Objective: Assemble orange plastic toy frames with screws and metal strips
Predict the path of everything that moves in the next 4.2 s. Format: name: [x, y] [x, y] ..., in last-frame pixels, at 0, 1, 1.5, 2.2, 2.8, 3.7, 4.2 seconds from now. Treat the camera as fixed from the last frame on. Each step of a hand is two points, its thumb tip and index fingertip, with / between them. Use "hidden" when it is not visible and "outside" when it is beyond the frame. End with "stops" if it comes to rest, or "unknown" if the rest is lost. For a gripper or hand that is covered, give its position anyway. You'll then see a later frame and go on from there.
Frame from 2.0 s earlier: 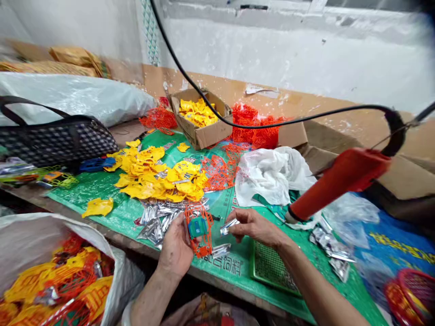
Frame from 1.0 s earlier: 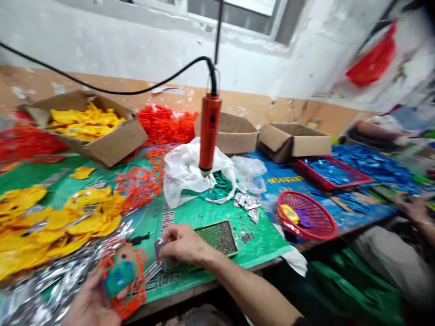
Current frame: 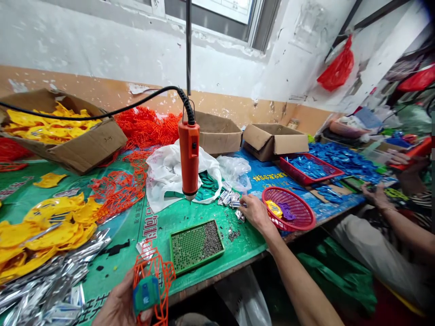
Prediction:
orange plastic toy frame with green center: [151, 288] [139, 291] [136, 283] [147, 278] [153, 283] [157, 281] [161, 280]
silver strip: [239, 205] [200, 242] [152, 287] [149, 302] [159, 311] hidden hidden
left hand: [137, 274]/[140, 264] [121, 268]/[129, 276] [113, 314]/[91, 291] [149, 307]/[158, 293] [147, 322]/[156, 304] [146, 318]/[159, 300] [138, 321]/[144, 301]

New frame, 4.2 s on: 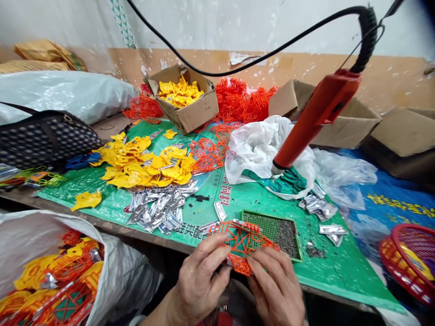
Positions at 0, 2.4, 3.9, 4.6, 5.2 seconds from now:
orange plastic toy frame with green center: [241, 243] [231, 276] [240, 257] [237, 259] [236, 261]
silver strip: hidden [236, 270] hidden hidden [243, 287]
left hand: [222, 260]/[232, 251] [238, 273]/[237, 291] [241, 292]/[251, 279] [235, 292]/[248, 286] [238, 288]/[245, 304]
right hand: [254, 270]/[245, 264] [237, 282]/[235, 259] [257, 279]/[254, 266] [251, 287]/[244, 280] [248, 289]/[246, 279]

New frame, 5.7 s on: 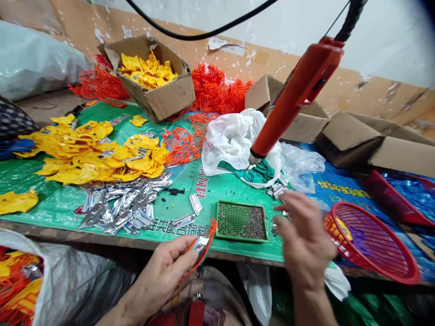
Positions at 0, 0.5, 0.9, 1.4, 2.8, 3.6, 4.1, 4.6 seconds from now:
orange plastic toy frame with green center: [204, 247] [198, 243] [200, 240] [204, 239] [207, 238] [205, 239] [202, 242] [197, 241]
red-orange electric screwdriver: [296, 98] [278, 113] [272, 158] [272, 172] [322, 167] [289, 191] [290, 194] [333, 186]
silver strip: [200, 244] [195, 236] [198, 233] [202, 236] [206, 235] [203, 236] [201, 236] [197, 230]
left hand: [202, 249]/[210, 253] [201, 238]/[207, 241] [205, 235]/[208, 244] [209, 237]/[212, 247] [212, 236]/[214, 247] [210, 239]/[210, 248] [209, 238]/[210, 248] [206, 230]/[212, 237]
right hand: [274, 215]/[282, 198] [260, 129]/[264, 114] [232, 181]/[240, 172] [236, 186]/[242, 183] [253, 191]/[266, 168] [227, 211]/[248, 171] [226, 217]/[248, 171] [249, 202]/[273, 162]

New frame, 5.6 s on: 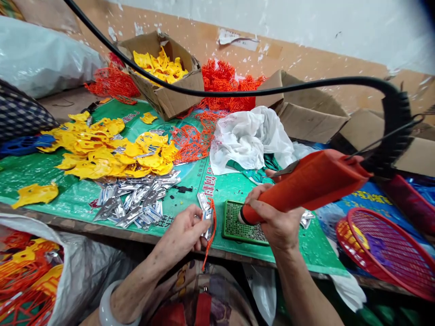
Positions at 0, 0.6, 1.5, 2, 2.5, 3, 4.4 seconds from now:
orange plastic toy frame with green center: [210, 231] [211, 233] [214, 238] [212, 243] [211, 242] [211, 243] hidden
red-orange electric screwdriver: [302, 186] [300, 187] [332, 186] [316, 191] [315, 190] [314, 194] [328, 204]
silver strip: [207, 220] [209, 218] [217, 223] [217, 224] [217, 223] [216, 222] hidden
left hand: [213, 219]/[206, 222] [217, 219]/[207, 223] [224, 226]/[216, 236] [221, 228]/[218, 238] stops
right hand: [251, 200]/[259, 199] [250, 200]/[257, 199] [266, 207]/[284, 158] [239, 219]/[253, 188] [239, 219]/[256, 177] [236, 219]/[257, 180] [221, 225]/[241, 183]

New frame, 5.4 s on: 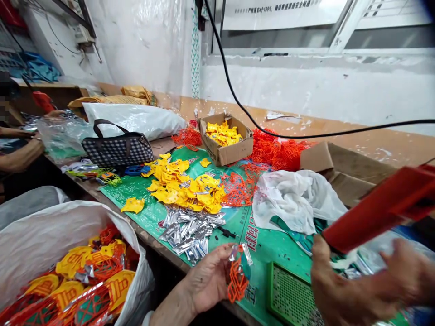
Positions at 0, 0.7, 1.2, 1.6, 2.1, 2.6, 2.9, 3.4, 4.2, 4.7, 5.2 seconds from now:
orange plastic toy frame with green center: [238, 273] [224, 254] [228, 260] [239, 254] [244, 244] [246, 248] [246, 250] [245, 249] [248, 252] [248, 253] [248, 297]
red-orange electric screwdriver: [384, 206] [365, 201] stops
yellow plastic toy shell: hidden [217, 200] [242, 248] [247, 247] [270, 256] [275, 262] [274, 263] [274, 264] [274, 266] [274, 266] [252, 250]
left hand: [233, 247]/[238, 249] [225, 255]/[226, 245] [226, 238]/[231, 231] [246, 266]/[251, 234] [245, 269]/[271, 251] [252, 276]/[274, 256] [254, 276]/[273, 260] [255, 275]/[273, 260] [255, 281]/[280, 262] [248, 285]/[280, 264] [253, 260]/[254, 281]
right hand: [303, 236]/[373, 224] [220, 207]/[219, 205] [257, 254]/[237, 234] [254, 258]/[246, 225] [262, 279]/[267, 235] [268, 291]/[275, 242] [266, 288]/[272, 244] [262, 288]/[271, 246] [259, 289]/[272, 247] [257, 288]/[269, 246] [256, 257]/[247, 235]

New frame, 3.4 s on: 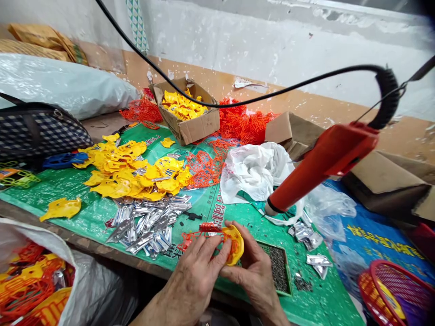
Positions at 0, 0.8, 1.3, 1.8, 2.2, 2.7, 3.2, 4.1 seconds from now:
orange plastic toy frame with green center: [206, 236] [208, 239] [208, 241] [205, 288] [203, 298] [204, 308] [209, 324] outside
red-orange electric screwdriver: [322, 167] [322, 167] [322, 167] [322, 167] [322, 167] [322, 167] [308, 160] [320, 233]
yellow plastic toy shell: [234, 244] [233, 248] [233, 248] [212, 237] [211, 245] [216, 258] [220, 270] [226, 290]
left hand: [214, 262]/[233, 241] [215, 266]/[238, 244] [209, 271]/[238, 245] [210, 249]/[214, 268] [209, 242]/[213, 250] [222, 259]/[219, 271] [226, 273]/[223, 289] [234, 292]/[231, 308]
right hand: [221, 273]/[232, 227] [218, 274]/[233, 228] [216, 275]/[229, 229] [215, 245]/[209, 220] [210, 247]/[208, 243] [291, 229]/[298, 213] [280, 178]/[285, 159] [269, 238]/[276, 238]

